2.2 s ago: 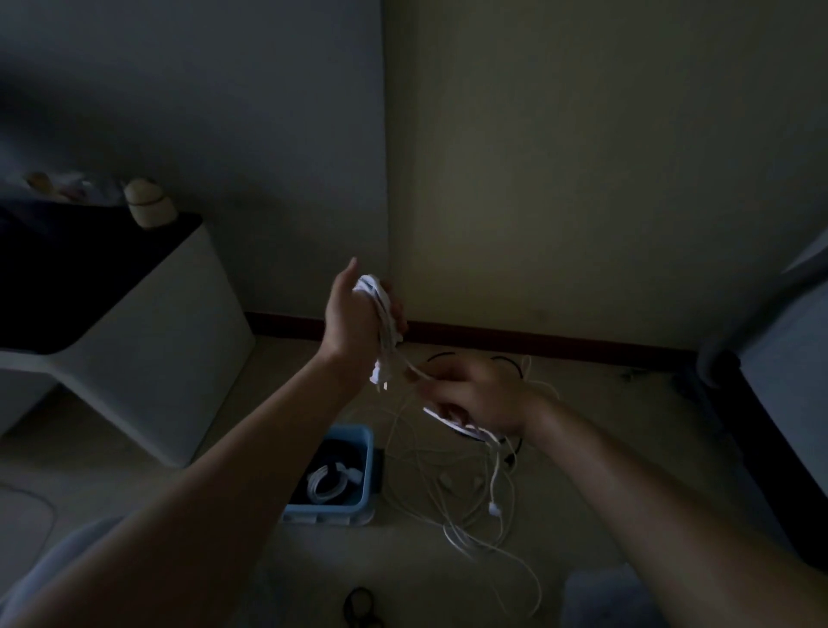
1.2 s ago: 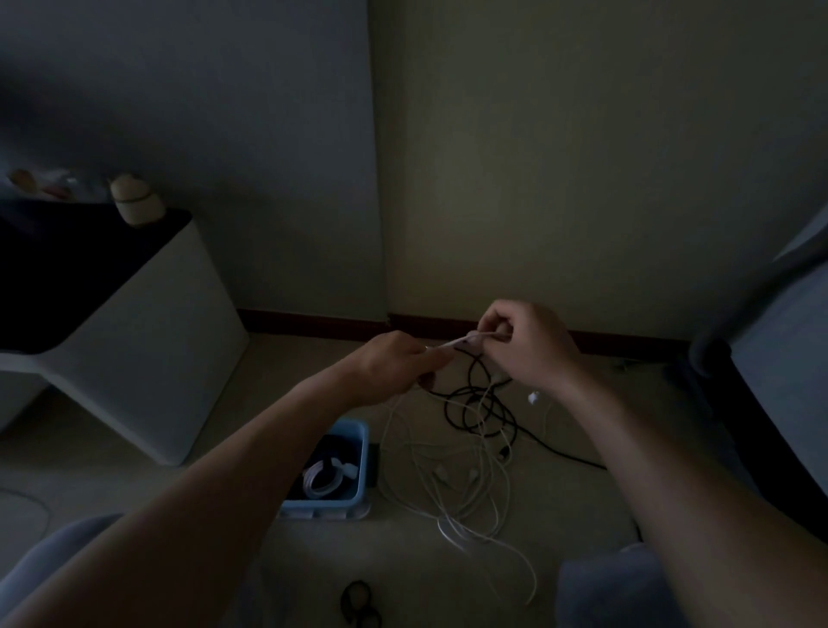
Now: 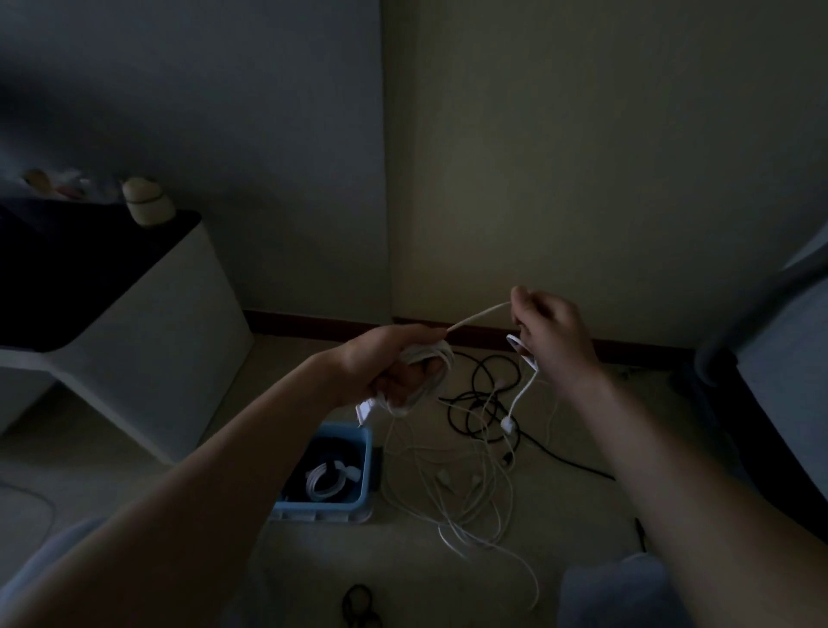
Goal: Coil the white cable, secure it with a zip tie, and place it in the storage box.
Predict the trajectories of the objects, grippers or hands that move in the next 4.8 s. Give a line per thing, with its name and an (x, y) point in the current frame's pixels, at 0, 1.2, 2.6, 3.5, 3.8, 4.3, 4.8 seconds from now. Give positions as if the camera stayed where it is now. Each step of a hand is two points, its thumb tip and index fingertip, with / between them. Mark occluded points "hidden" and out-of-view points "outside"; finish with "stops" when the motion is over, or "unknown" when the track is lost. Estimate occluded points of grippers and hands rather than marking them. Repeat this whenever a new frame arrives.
white cable with plugs: (419, 370) (377, 315) (419, 355) (411, 336) (409, 342) (349, 318) (383, 330)
left hand: (442, 333)/(424, 373) (370, 270)/(389, 291) (437, 360)/(411, 377) (429, 334)/(414, 364) (422, 326)/(423, 349) (351, 284)/(353, 302) (383, 277)/(394, 317)
right hand: (515, 287)/(520, 324) (431, 402)/(414, 391) (457, 348)/(460, 370) (461, 333)/(466, 351) (462, 365)/(463, 343) (468, 357)/(487, 377) (500, 308)/(478, 317)

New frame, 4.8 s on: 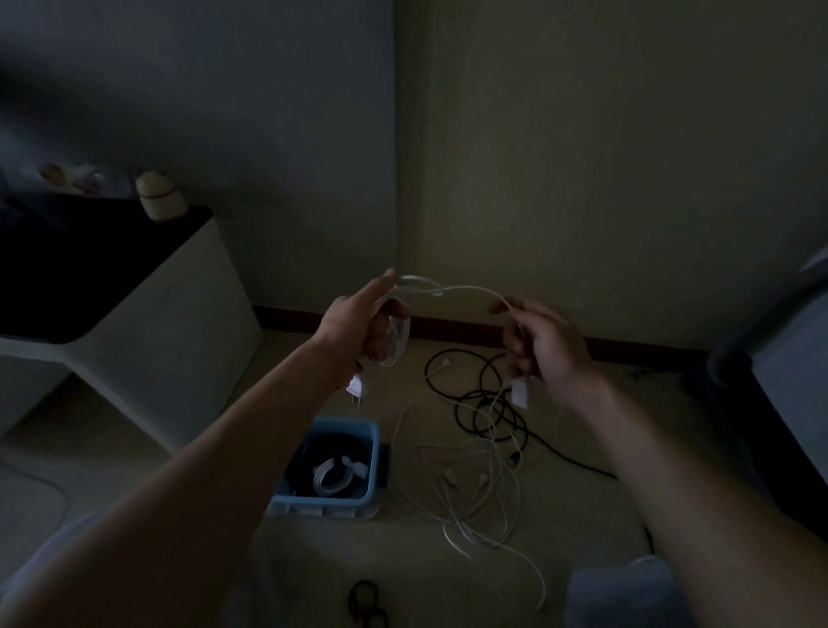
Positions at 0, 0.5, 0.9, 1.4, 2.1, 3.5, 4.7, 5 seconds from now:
white cable with plugs: (393, 326) (414, 342) (420, 349) (435, 345) (433, 360) (430, 348) (437, 388) (434, 399)
left hand: (394, 273)/(405, 314) (421, 308)/(413, 353) (427, 309)/(428, 357) (435, 307)/(428, 348) (466, 346)/(445, 372) (432, 317)/(437, 344) (435, 365)/(433, 381) (462, 355)/(446, 418)
right hand: (512, 306)/(490, 315) (492, 321)/(483, 334) (464, 333)/(469, 344) (454, 336)/(455, 336) (453, 347)/(461, 341) (460, 343)/(469, 353) (430, 364)/(422, 356) (526, 295)/(519, 319)

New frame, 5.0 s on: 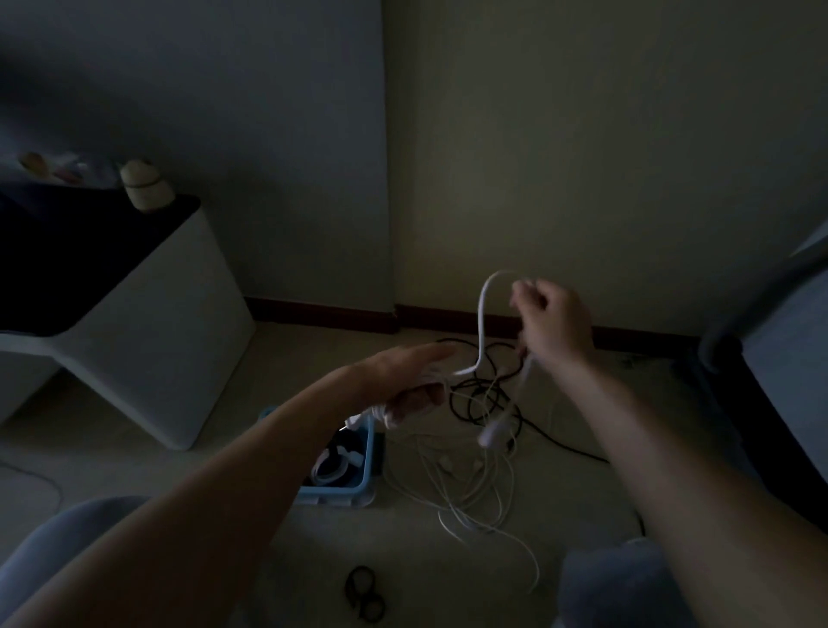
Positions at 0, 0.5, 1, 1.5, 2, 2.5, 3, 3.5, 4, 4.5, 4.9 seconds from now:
white cable with plugs: (427, 386) (424, 364) (407, 348) (429, 355) (415, 317) (372, 307) (394, 314) (427, 337) (436, 324) (411, 314) (409, 318)
left hand: (454, 342)/(439, 405) (448, 345)/(419, 364) (418, 304)/(425, 345) (440, 317)/(454, 362) (405, 268)/(417, 299) (353, 257)/(366, 271) (393, 265)/(408, 299) (445, 293)/(450, 344) (441, 295)/(435, 316) (395, 270)/(397, 294) (392, 276)/(391, 303)
right hand: (518, 281)/(511, 305) (459, 368)/(447, 354) (433, 330)/(425, 349) (455, 313)/(455, 328) (451, 325)/(447, 346) (413, 377)/(402, 361) (424, 337)/(449, 356) (453, 307)/(450, 324) (475, 303)/(477, 306) (437, 324)/(441, 332) (430, 325)/(409, 349)

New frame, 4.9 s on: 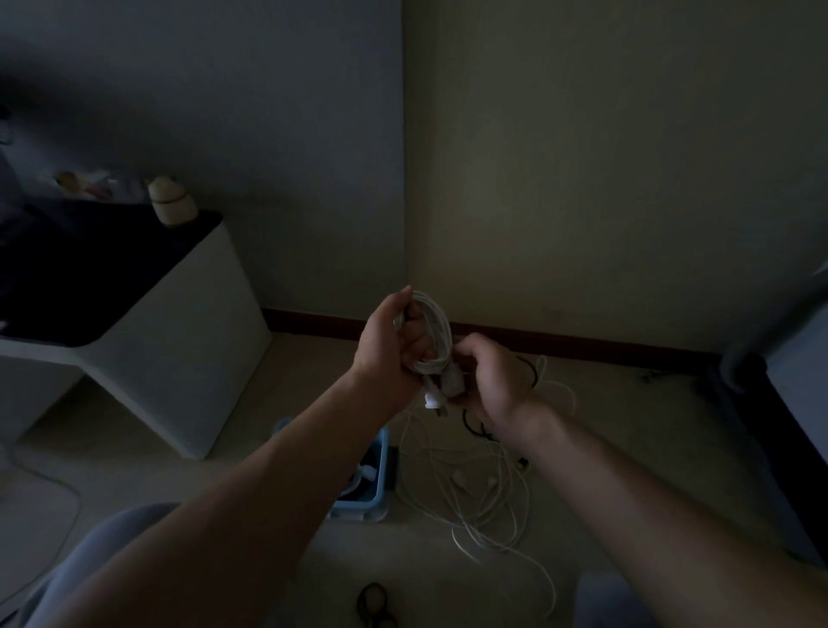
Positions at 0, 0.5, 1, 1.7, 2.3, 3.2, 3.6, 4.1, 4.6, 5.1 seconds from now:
white cable with plugs: (428, 334) (422, 341) (414, 331) (435, 408) (421, 519) (425, 481) (445, 357) (464, 311) (466, 288) (471, 299)
black strap tie: (373, 598) (373, 598) (373, 598) (373, 598) (378, 599) (403, 545) (411, 408) (403, 354) (398, 297) (429, 328)
left hand: (412, 292)/(411, 319) (410, 309)/(418, 330) (397, 306)/(427, 331) (390, 502)/(384, 492) (383, 586)/(386, 573) (404, 532)/(395, 525) (413, 387)/(410, 387) (411, 324)/(399, 329) (400, 305)/(402, 298) (422, 330)/(436, 329)
right hand: (449, 341)/(428, 365) (443, 335)/(425, 357) (428, 322)/(430, 362) (459, 399)/(457, 427) (438, 511)/(437, 535) (441, 473)/(436, 493) (468, 352)/(464, 377) (478, 303)/(466, 326) (496, 274)/(488, 304) (499, 285)/(509, 286)

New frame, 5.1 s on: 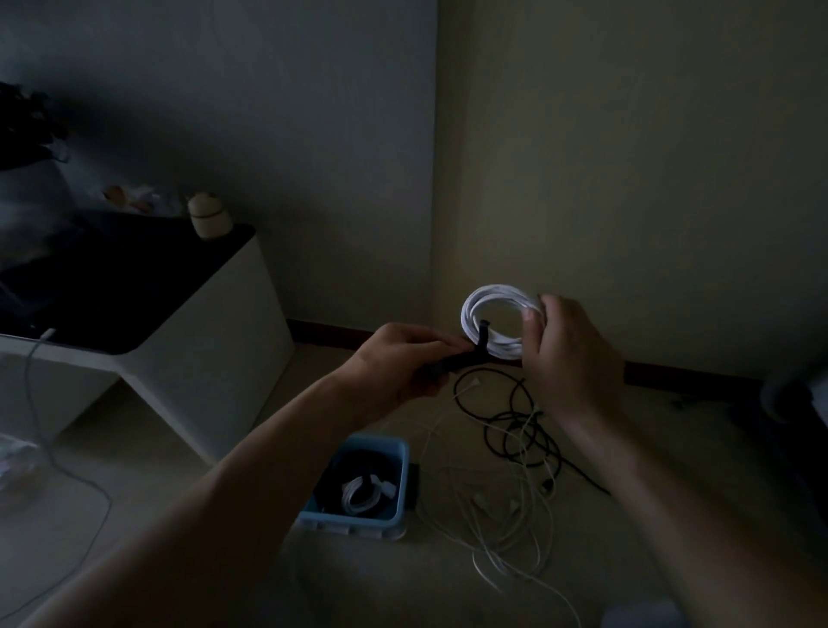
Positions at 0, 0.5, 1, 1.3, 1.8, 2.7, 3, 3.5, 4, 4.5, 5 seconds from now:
white cable with plugs: (502, 321) (464, 332) (456, 351) (458, 354) (458, 354) (458, 360) (456, 364) (455, 362) (452, 366) (452, 367) (447, 374)
black strap tie: (466, 354) (450, 344) (419, 332) (445, 334) (441, 321) (439, 321) (438, 325) (442, 330) (439, 331) (437, 334) (458, 329)
left hand: (454, 352)/(469, 352) (446, 350)/(456, 355) (433, 352)/(440, 353) (422, 357)/(443, 356) (438, 347)/(435, 339) (449, 346)/(424, 324) (448, 355)/(436, 318) (426, 330)/(453, 329) (433, 319)/(447, 336) (442, 331)/(452, 344) (447, 339)/(435, 347)
right hand: (532, 308)/(541, 309) (489, 324)/(502, 312) (477, 339)/(493, 334) (477, 344)/(490, 337) (476, 344)/(487, 344) (475, 341)/(473, 334) (472, 345)/(469, 339) (478, 340)/(472, 347) (474, 348)/(475, 346) (475, 348)/(470, 337) (468, 349)/(461, 345)

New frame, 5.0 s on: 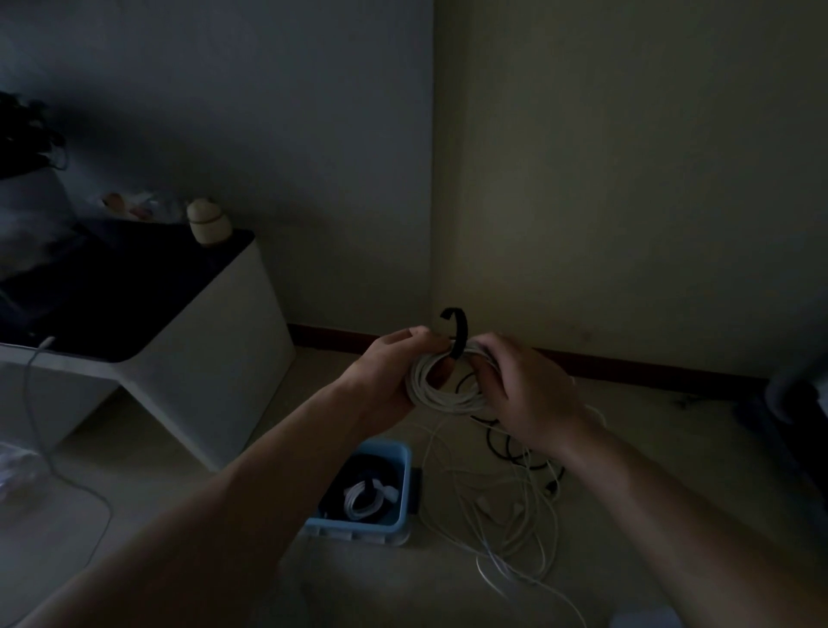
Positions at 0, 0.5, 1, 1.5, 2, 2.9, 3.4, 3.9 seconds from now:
white cable with plugs: (448, 378) (443, 386) (443, 388) (446, 392) (455, 390) (460, 402) (477, 409) (486, 403)
black strap tie: (458, 333) (453, 346) (463, 344) (453, 343) (453, 345) (468, 346) (483, 342) (493, 341)
left hand: (447, 343)/(436, 351) (449, 343)/(460, 363) (452, 349)/(457, 368) (448, 357)/(451, 372) (453, 356)/(462, 366) (465, 367)/(466, 369) (470, 372)/(470, 374) (477, 356)/(474, 366)
right hand: (469, 353)/(462, 348) (464, 361)/(458, 349) (464, 364)/(461, 349) (455, 368)/(446, 336) (461, 361)/(459, 337) (464, 373)/(472, 373) (472, 363)/(477, 360) (479, 353)/(491, 354)

